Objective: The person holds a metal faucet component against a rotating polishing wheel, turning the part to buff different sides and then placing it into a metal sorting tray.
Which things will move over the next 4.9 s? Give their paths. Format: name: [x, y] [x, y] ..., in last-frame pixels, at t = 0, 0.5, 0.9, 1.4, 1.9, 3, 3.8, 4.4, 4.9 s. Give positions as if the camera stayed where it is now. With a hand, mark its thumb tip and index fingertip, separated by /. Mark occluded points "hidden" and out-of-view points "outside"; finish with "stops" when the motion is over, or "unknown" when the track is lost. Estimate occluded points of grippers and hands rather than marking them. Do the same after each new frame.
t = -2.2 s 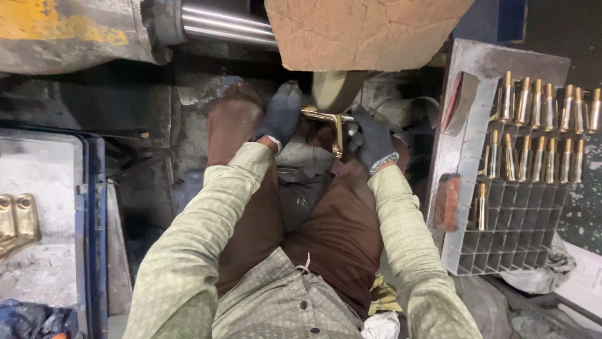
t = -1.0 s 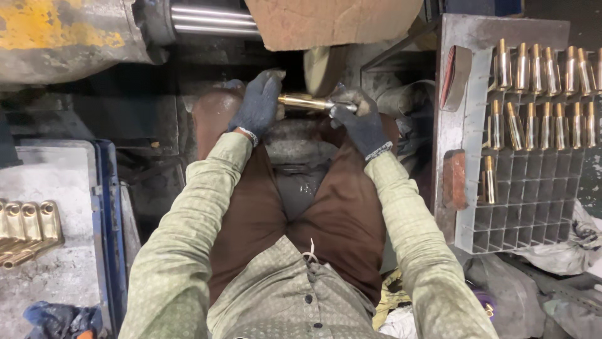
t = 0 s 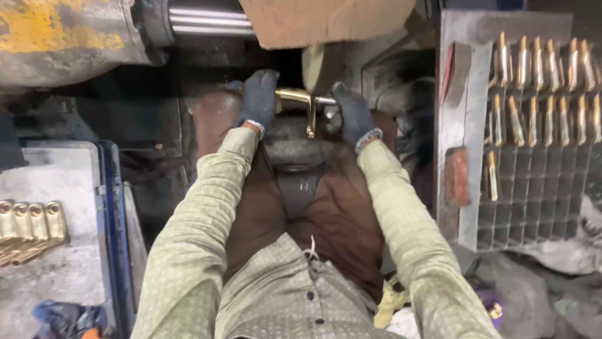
brass L-shaped faucet part: [303, 99] [316, 167] [362, 183] [524, 172] [509, 165] hidden hidden hidden hidden
brass L-shaped faucet part: [56, 226] [56, 226] [56, 226] [56, 226] [56, 226] [56, 226] [56, 226] [64, 233] [163, 172]
short steel holding rod: [325, 100] [352, 196] [425, 218] [527, 205] [514, 195] hidden hidden hidden hidden
left hand: [271, 76]/[277, 75] [291, 119]/[305, 103] [339, 148]/[355, 127] [295, 162]/[285, 150] [305, 162]/[297, 148] [248, 160]/[218, 116] [49, 265]/[16, 256] [61, 251]/[59, 248] [136, 176]/[114, 147]
right hand: [338, 87]/[332, 98] [350, 200]/[359, 188] [397, 212]/[387, 200] [528, 211]/[519, 203] [513, 200]/[505, 193] [306, 169]/[307, 165] [286, 164]/[287, 159] [281, 164]/[282, 157] [305, 171]/[306, 165]

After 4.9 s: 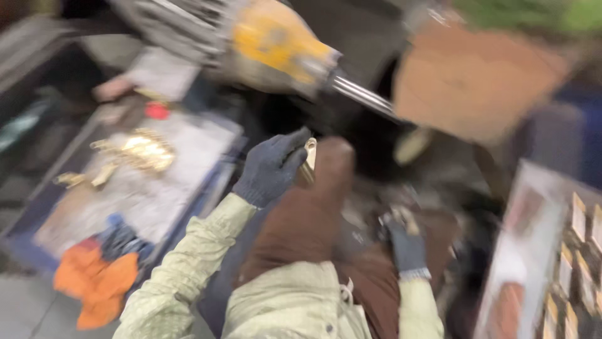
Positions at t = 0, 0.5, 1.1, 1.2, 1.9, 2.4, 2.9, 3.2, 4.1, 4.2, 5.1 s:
brass L-shaped faucet part: [309, 160] hidden hidden hidden [423, 202] [431, 182] [433, 176] [419, 215] [429, 170] [430, 172] [425, 172]
short steel holding rod: hidden hidden [515, 226] [518, 228] [538, 237] stops
left hand: [304, 152]/[305, 128] [386, 190]/[386, 182] [389, 194]/[387, 186] [387, 193]/[386, 185] [417, 174]/[415, 160] [388, 139]/[408, 163] [392, 136]/[406, 161] [397, 178]/[401, 188] [403, 148]/[407, 161] stops
right hand: [389, 216]/[389, 212] [484, 256]/[495, 251] [517, 230]/[526, 224] [516, 234]/[533, 228] [415, 210]/[427, 200] [416, 181]/[414, 185] [422, 169]/[418, 175] [408, 223]/[420, 211] [433, 177]/[435, 171] [432, 177]/[432, 172] [434, 171]/[429, 175]

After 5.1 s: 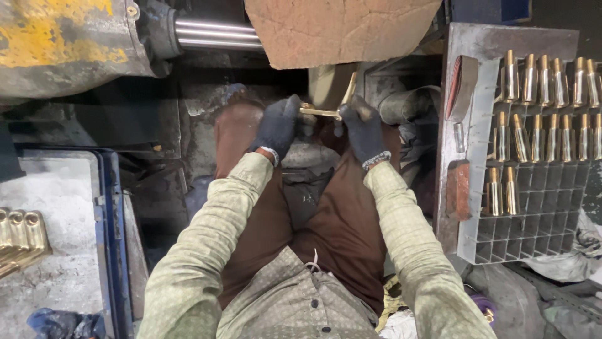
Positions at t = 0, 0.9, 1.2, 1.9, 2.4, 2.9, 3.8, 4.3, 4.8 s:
brass L-shaped faucet part: [334, 110] [347, 136] [340, 152] [335, 134] [336, 116] [328, 112] [347, 180] [343, 152] [344, 126]
left hand: [295, 96]/[309, 110] [300, 97]/[314, 111] [323, 114]/[331, 123] [317, 113]/[323, 114] [316, 123]/[314, 110] [314, 112]/[313, 107] [346, 176]/[330, 146] [325, 114]/[327, 102] [294, 87]/[322, 98]
right hand: [342, 106]/[339, 112] [355, 138]/[348, 130] [357, 151]/[356, 135] [362, 114]/[344, 125] [358, 95]/[339, 103] [341, 98]/[335, 93] [311, 180]/[309, 167] [315, 146]/[314, 152] [316, 110]/[308, 118]

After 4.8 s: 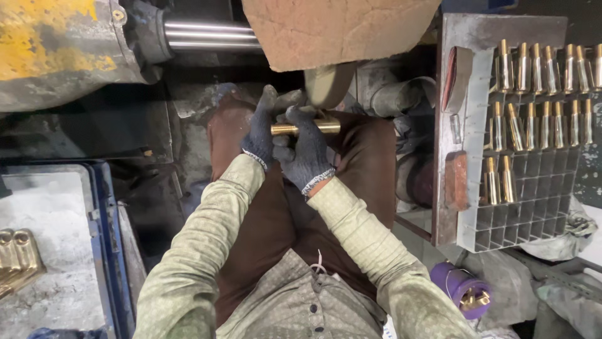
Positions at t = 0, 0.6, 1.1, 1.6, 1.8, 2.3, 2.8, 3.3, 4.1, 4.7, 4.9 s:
brass L-shaped faucet part: [322, 126] [311, 116] [331, 193] [332, 170] [317, 137] [309, 128] [315, 129] [310, 129] [327, 127] [316, 109] [312, 110]
left hand: [268, 87]/[299, 96] [263, 81]/[281, 102] [277, 144]/[299, 133] [271, 138]/[295, 130] [273, 98]/[300, 103] [270, 89]/[299, 91] [266, 94]/[302, 100] [269, 89]/[288, 95] [302, 126]/[313, 126] [300, 106]/[305, 119] [297, 105]/[303, 116]
right hand: [291, 111]/[284, 120] [277, 119]/[275, 105] [294, 207]/[287, 213] [301, 194]/[295, 188] [296, 167]/[301, 166] [290, 141]/[292, 144] [301, 155]/[315, 156] [292, 145]/[299, 151] [320, 137]/[321, 131] [312, 126]/[316, 110] [306, 133]/[317, 135]

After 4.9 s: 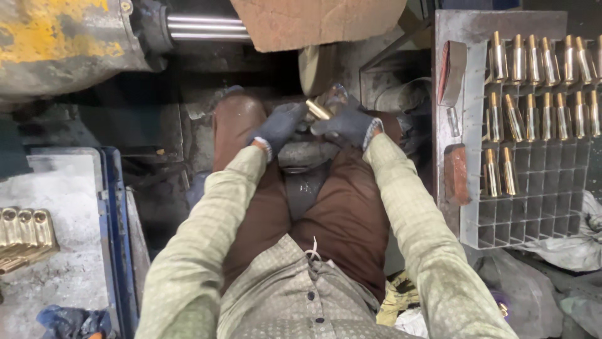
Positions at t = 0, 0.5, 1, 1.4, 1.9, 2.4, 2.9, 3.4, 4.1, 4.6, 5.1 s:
brass L-shaped faucet part: [319, 110] [328, 146] [318, 108] [315, 102] [300, 163] [293, 139] [295, 132] [301, 134] [317, 127] [313, 116] [311, 112]
short steel holding rod: [452, 121] [452, 121] [452, 121] [452, 121] [452, 121] [462, 111] [461, 113] [329, 152] [349, 138] [337, 122] [338, 117]
left hand: [304, 105]/[311, 117] [276, 120]/[302, 121] [260, 107]/[281, 102] [263, 96]/[281, 94] [301, 154]/[311, 161] [299, 130]/[308, 137] [303, 126]/[311, 127] [283, 124]/[290, 128] [289, 105]/[295, 103] [283, 97]/[290, 96] [287, 90]/[293, 87]
right hand: [314, 132]/[325, 135] [330, 175]/[331, 159] [310, 116]/[311, 116] [307, 111]/[312, 115] [308, 199]/[322, 145] [462, 119]/[471, 112] [467, 114]/[470, 110] [351, 152]/[344, 140] [347, 136]/[345, 122] [344, 121]/[338, 116] [343, 97]/[340, 108]

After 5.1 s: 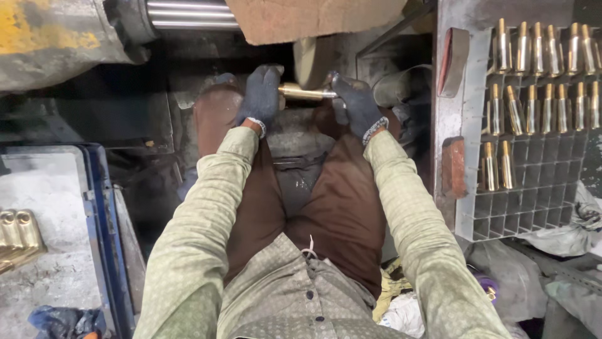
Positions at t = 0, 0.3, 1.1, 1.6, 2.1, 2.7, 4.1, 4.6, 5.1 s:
brass L-shaped faucet part: [301, 92] [321, 123] [313, 96] [315, 93] [312, 95] [311, 96] [316, 97] [315, 96] [310, 104]
short steel holding rod: [329, 94] [351, 135] [347, 99] [337, 97] [334, 94] [336, 95] [332, 92] [332, 90] [349, 108]
left hand: [275, 69]/[282, 66] [284, 99]/[293, 86] [279, 76]/[283, 72] [281, 74]/[284, 68] [281, 74]/[280, 69] [281, 76]/[282, 73] [280, 75]/[285, 75] [278, 70]/[282, 70] [279, 84]/[287, 77]
right hand: [335, 77]/[331, 88] [351, 136]/[352, 125] [341, 104]/[341, 90] [341, 102]/[340, 94] [340, 86]/[337, 93] [344, 81]/[342, 93] [341, 84]/[341, 87] [340, 77]/[338, 85] [346, 116]/[350, 104]

